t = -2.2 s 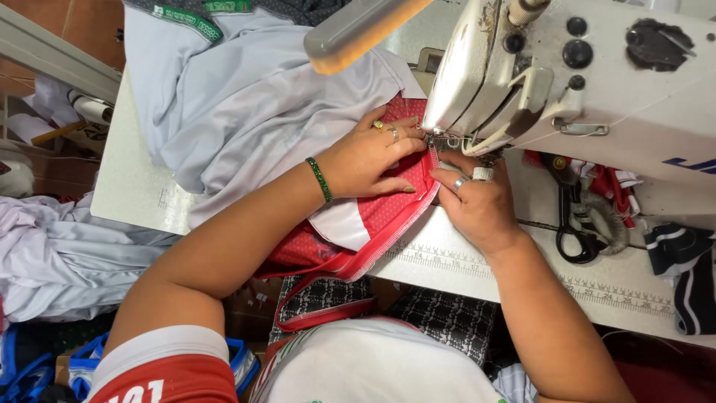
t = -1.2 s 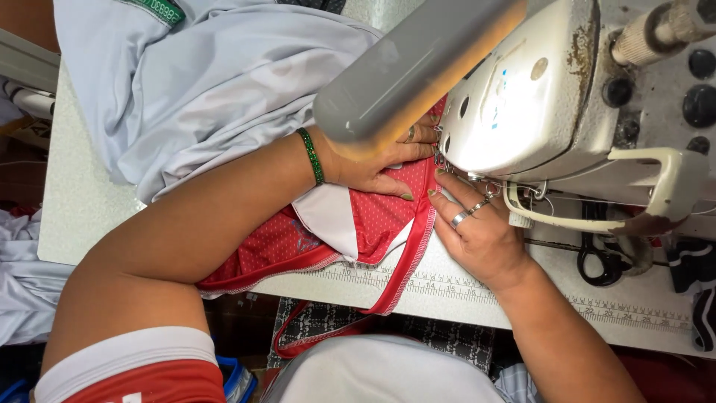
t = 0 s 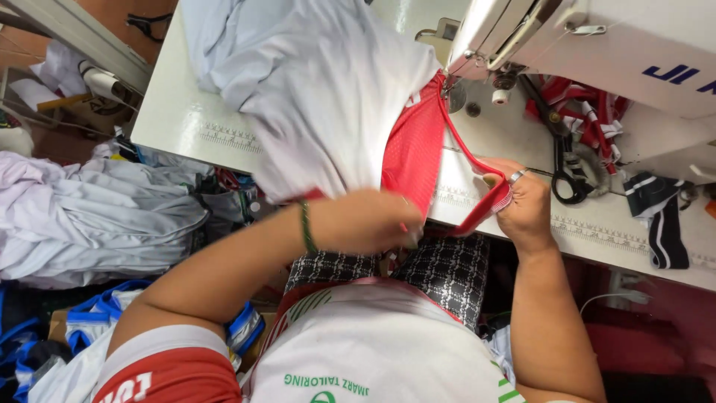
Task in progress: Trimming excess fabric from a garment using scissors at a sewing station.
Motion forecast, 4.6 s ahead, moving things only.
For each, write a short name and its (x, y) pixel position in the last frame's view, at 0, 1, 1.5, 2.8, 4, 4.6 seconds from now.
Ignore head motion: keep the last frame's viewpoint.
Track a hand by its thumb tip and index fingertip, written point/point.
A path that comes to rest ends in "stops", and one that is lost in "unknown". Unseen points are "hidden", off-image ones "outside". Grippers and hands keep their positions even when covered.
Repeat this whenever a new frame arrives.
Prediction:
white and red jersey: (324, 101) (321, 95) (322, 82) (315, 67) (310, 100) (308, 88)
red trim strip: (483, 201) (437, 174) (438, 163) (428, 163) (431, 171) (427, 162)
left hand: (409, 241)/(411, 236) (432, 135)/(437, 112) (432, 154)/(440, 106) (327, 64)/(325, 53) (415, 160)/(414, 155) (426, 156)/(434, 115)
right hand: (478, 173)/(477, 167) (427, 210)/(430, 199) (431, 211)/(424, 201) (439, 128)/(433, 114) (433, 181)/(427, 174) (421, 201)/(420, 188)

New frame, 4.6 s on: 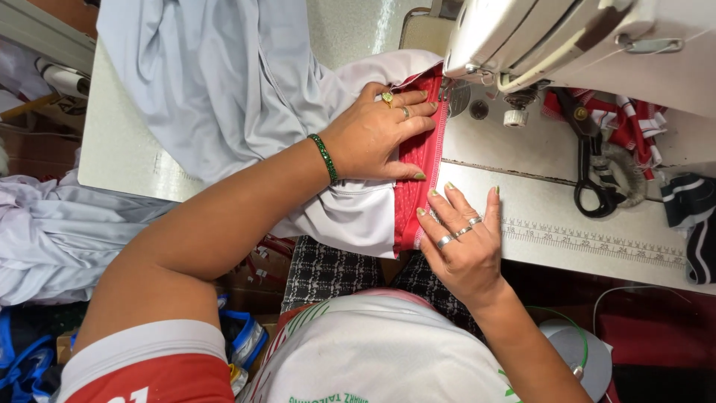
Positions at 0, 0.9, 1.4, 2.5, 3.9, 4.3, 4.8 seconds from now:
white and red jersey: (274, 106) (268, 98) (276, 106) (292, 152) (267, 120) (264, 99) (265, 79)
red trim strip: (425, 185) (424, 177) (430, 182) (464, 226) (429, 181) (433, 181) (436, 179)
left hand: (423, 176)/(432, 125) (426, 141)/(437, 87) (346, 81)/(352, 84) (411, 285)/(426, 284) (424, 175)/(425, 122) (432, 127)/(433, 67) (432, 83)/(438, 24)
right hand: (420, 231)/(418, 215) (429, 188)/(426, 169) (438, 163)/(432, 143) (462, 192)/(448, 181) (429, 226)/(424, 214) (437, 186)/(430, 169) (442, 160)/(432, 145)

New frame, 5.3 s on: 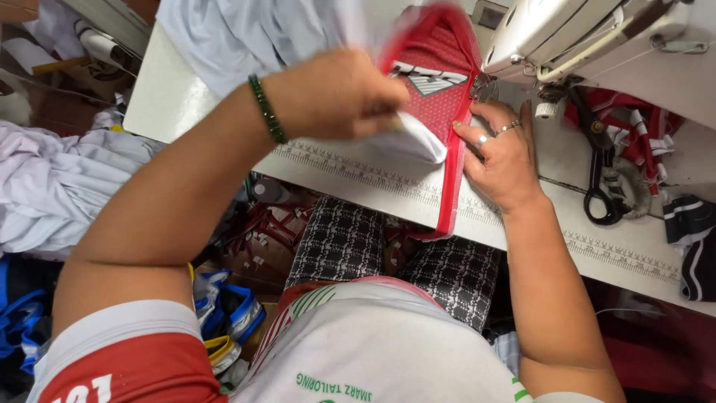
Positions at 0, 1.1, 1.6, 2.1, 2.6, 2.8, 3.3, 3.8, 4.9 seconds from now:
white and red jersey: (324, 50) (324, 112) (326, 91) (325, 82) (328, 64) (330, 59) (334, 84) (325, 92) (324, 60)
red trim strip: (453, 174) (470, 202) (477, 170) (476, 154) (472, 148) (466, 162) (466, 190) (493, 185) (469, 119)
left hand: (392, 122)/(376, 119) (433, 171)/(432, 145) (454, 152)/(461, 118) (451, 152)/(460, 114) (458, 126)/(466, 80) (464, 109)/(459, 94) (403, 229)/(404, 219) (446, 198)/(456, 165) (447, 114)/(465, 92)
right hand: (465, 144)/(454, 127) (446, 198)/(451, 182) (448, 198)/(453, 180) (447, 197)/(452, 179) (453, 169)/(455, 148) (458, 147)/(456, 133) (457, 146)/(459, 133) (476, 139)/(480, 119) (475, 131)/(463, 115)

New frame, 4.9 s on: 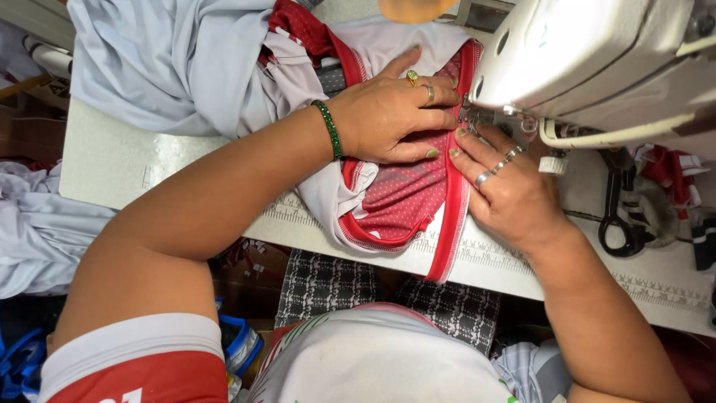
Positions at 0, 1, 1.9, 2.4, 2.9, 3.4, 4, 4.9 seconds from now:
white and red jersey: (280, 101) (267, 78) (265, 76) (281, 82) (249, 77) (232, 92) (216, 118) (347, 156)
black-handled scissors: (619, 213) (619, 213) (619, 213) (619, 213) (619, 213) (636, 224) (434, 357) (422, 382)
red trim strip: (451, 218) (450, 181) (463, 193) (439, 253) stops
left hand: (433, 152)/(453, 123) (434, 149)/(458, 95) (435, 168)/(452, 105) (487, 133)/(461, 69) (453, 135)/(429, 28) (413, 194)/(408, 82) (373, 181)/(377, 165) (415, 197)/(451, 161)
right hand: (468, 171)/(452, 153) (463, 167)/(452, 138) (476, 169)/(470, 157) unknown

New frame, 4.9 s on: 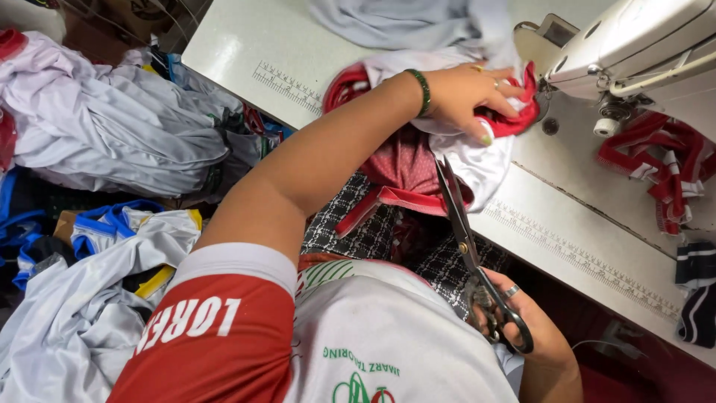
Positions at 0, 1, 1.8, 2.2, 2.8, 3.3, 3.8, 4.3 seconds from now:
white and red jersey: (436, 95) (441, 112) (438, 112) (435, 115) (426, 112) (435, 108) (425, 112) (426, 107)
black-handled scissors: (472, 263) (474, 270) (443, 259) (463, 282) (422, 271) (402, 257) (387, 266) (433, 257)
red trim strip: (386, 201) (370, 205) (356, 220) (354, 224) (329, 219) (326, 205) (290, 209) hidden
left hand: (485, 139)/(519, 121) (387, 210)/(392, 203) (377, 214)/(386, 210) (354, 233)/(351, 236) (332, 215)/(339, 218) (343, 170)/(333, 190) (308, 178)/(311, 194) (275, 167)/(270, 160)
right hand: (509, 327)/(473, 270) (514, 318)/(478, 259) (478, 304)/(449, 250) (497, 334)/(472, 282) (462, 315)/(433, 266) (451, 310)/(423, 255) (434, 307)/(407, 262) (478, 321)/(458, 263)

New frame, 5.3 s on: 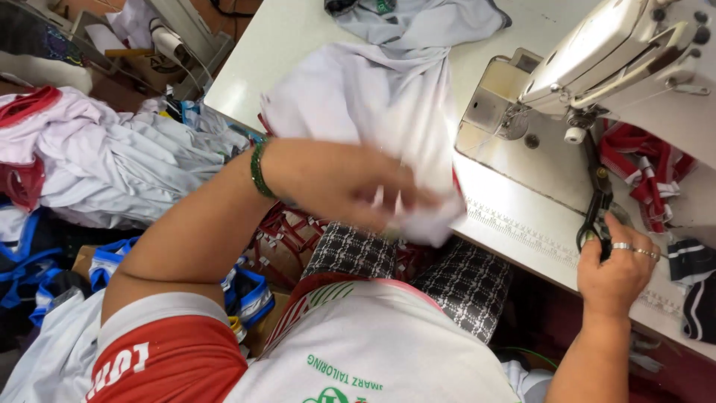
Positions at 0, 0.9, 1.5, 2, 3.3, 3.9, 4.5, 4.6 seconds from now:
white and red jersey: (375, 112) (390, 138) (385, 134) (329, 82) (395, 107) (391, 107) (380, 126) (380, 126)
red trim strip: hidden hidden hidden hidden hidden (644, 158) (522, 223) (535, 234)
left hand: (384, 204)/(414, 197) (350, 103)/(344, 100) (306, 116)/(310, 108) (401, 80)/(413, 68) (504, 150)/(518, 99) (518, 164)/(508, 140) (496, 250)/(504, 250) (489, 284)/(493, 289)
right hand: (603, 240)/(609, 215) (499, 181)/(503, 190) (459, 127)/(463, 130) (438, 138)/(432, 149) (501, 143)/(522, 138) (637, 166)/(637, 173) (534, 260)/(522, 238) (558, 228)/(534, 208)

